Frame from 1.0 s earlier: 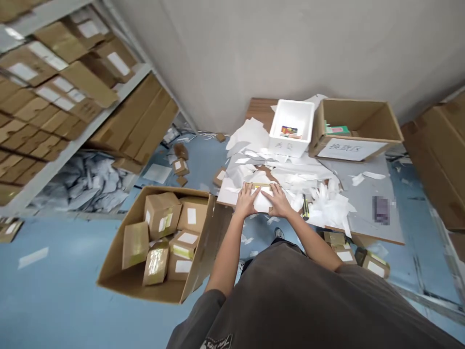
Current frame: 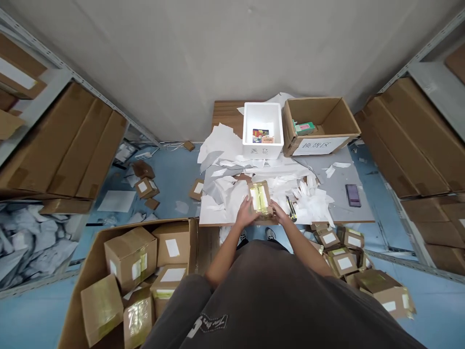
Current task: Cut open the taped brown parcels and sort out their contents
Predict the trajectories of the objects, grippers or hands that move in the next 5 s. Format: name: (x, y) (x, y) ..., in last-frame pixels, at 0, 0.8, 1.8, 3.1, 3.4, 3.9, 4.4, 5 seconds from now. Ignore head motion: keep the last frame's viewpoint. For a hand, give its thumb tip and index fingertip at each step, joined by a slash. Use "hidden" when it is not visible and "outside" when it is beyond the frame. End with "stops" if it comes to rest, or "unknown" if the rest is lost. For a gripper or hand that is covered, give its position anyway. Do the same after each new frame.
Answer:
yellow and black utility knife: (291, 207) (291, 207) (291, 207) (291, 207) (291, 207) (291, 207) (292, 202) (260, 192)
left hand: (258, 213)/(252, 197) (256, 194)/(252, 189) (256, 196)/(247, 186) (252, 203)/(245, 194) (256, 207)/(248, 190) (253, 211)/(246, 186) (256, 212)/(247, 187) (258, 212)/(249, 187)

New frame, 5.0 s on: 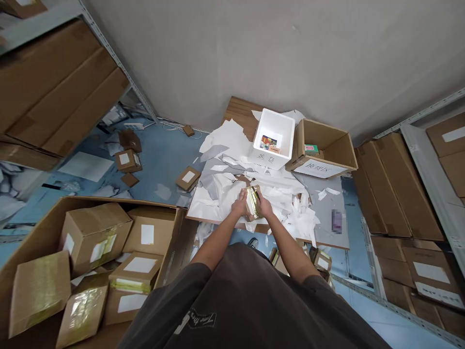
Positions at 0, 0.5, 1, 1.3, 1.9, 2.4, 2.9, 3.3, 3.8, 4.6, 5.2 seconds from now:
yellow and black utility knife: (258, 199) (255, 199) (259, 206) (261, 211) (265, 220) (273, 231) (278, 211) (277, 208) (279, 221) (281, 228) (280, 224)
left hand: (251, 217)/(247, 191) (251, 217)/(247, 191) (251, 217)/(247, 190) (251, 217)/(249, 191) (251, 218)/(250, 192) (253, 219)/(251, 192) (258, 223)/(254, 205) (258, 221)/(263, 215) (258, 229)/(261, 214) (258, 227)/(261, 213) (258, 214)/(260, 199)
right hand: (258, 200)/(257, 191) (252, 213)/(254, 193) (255, 217)/(256, 206) (261, 229)/(260, 218) (263, 231)/(261, 222) (271, 233)/(268, 226) (268, 213)/(274, 209) (267, 212)/(272, 207) (276, 220)/(273, 220) (274, 227)/(279, 235) (276, 225)/(274, 224)

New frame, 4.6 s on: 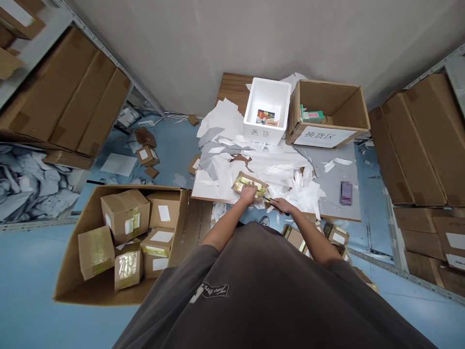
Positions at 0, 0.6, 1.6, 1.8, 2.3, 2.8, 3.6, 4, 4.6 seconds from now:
yellow and black utility knife: (270, 201) (271, 199) (268, 197) (266, 184) (258, 187) (262, 181) (262, 191) (264, 194) (265, 197)
left hand: (253, 203)/(257, 189) (254, 191)/(256, 176) (253, 188)/(251, 178) (244, 187)/(239, 179) (236, 197)/(243, 191) (242, 196)/(247, 188) (248, 198)/(250, 187) (249, 198)/(249, 188) (247, 191)/(249, 178)
right hand: (268, 202)/(273, 209) (270, 200)/(270, 199) (263, 197)/(268, 198) (255, 186)/(264, 185) (250, 189)/(258, 187) (255, 186)/(261, 181) (260, 193)/(264, 193) (260, 195)/(265, 198) (265, 198)/(266, 204)

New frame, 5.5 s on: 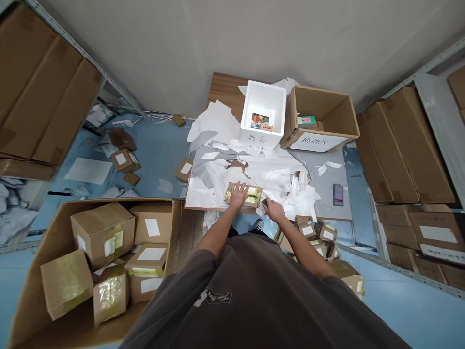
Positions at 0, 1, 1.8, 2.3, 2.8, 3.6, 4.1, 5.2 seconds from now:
small taped brown parcel: (243, 196) (246, 196) (245, 187) (237, 188) (241, 185) (243, 186) (242, 185) (246, 186)
yellow and black utility knife: (264, 203) (263, 201) (262, 203) (260, 199) (253, 202) (244, 181) hidden (268, 195)
left hand: (249, 194)/(249, 186) (249, 196)/(243, 184) (241, 193)/(238, 191) (235, 194)/(232, 193) (235, 195)/(230, 190) (243, 201)/(234, 177) stops
right hand: (264, 205)/(268, 202) (255, 202)/(261, 201) (258, 198)/(254, 192) (256, 196)/(251, 191) (250, 202)/(243, 194) (241, 180)/(244, 180) unknown

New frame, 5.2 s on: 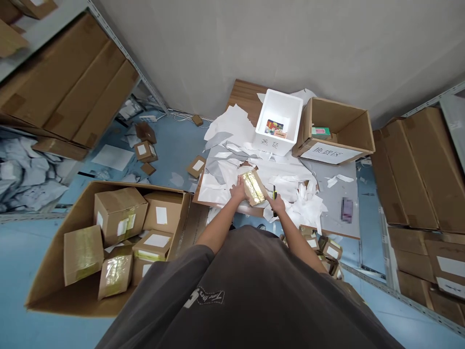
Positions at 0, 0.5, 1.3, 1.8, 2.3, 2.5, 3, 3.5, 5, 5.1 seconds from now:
yellow and black utility knife: (275, 199) (273, 192) (270, 201) (271, 204) (269, 203) (269, 205) (297, 206) (269, 198) (271, 197) (270, 202)
left hand: (250, 201)/(244, 177) (255, 197)/(259, 195) (250, 202)/(258, 188) (253, 197)/(260, 182) (255, 192)/(255, 181) (254, 192)/(255, 182) (254, 191)/(254, 182) (252, 193)/(250, 182) (253, 206)/(256, 192) (252, 207)/(255, 193)
right hand: (267, 196)/(272, 198) (264, 192)/(269, 190) (268, 201)/(269, 206) (274, 204)/(272, 210) (268, 206)/(270, 203) (268, 207)/(270, 204) (288, 206)/(291, 206) (257, 197)/(265, 196) (267, 198)/(268, 201) (268, 203)/(270, 205)

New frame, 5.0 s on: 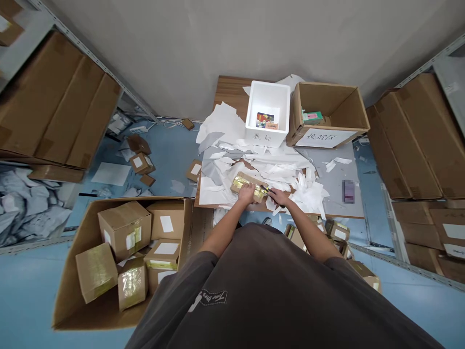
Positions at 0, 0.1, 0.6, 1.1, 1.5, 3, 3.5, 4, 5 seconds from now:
yellow and black utility knife: (270, 191) (270, 196) (272, 202) (276, 200) (269, 198) (257, 171) (287, 197) stops
left hand: (254, 203)/(255, 188) (254, 203)/(255, 189) (255, 202)/(254, 190) (256, 196)/(256, 175) (256, 188)/(256, 178) (240, 194)/(231, 186) (238, 192)/(229, 186) (239, 192)/(231, 184) (238, 194)/(237, 200)
right hand: (267, 192)/(269, 195) (268, 198)/(271, 199) (267, 202)/(269, 206) (276, 195)/(274, 201) (269, 201)/(270, 197) (249, 173)/(258, 171) (285, 191)/(286, 195) (255, 191)/(259, 184) (258, 191)/(260, 187)

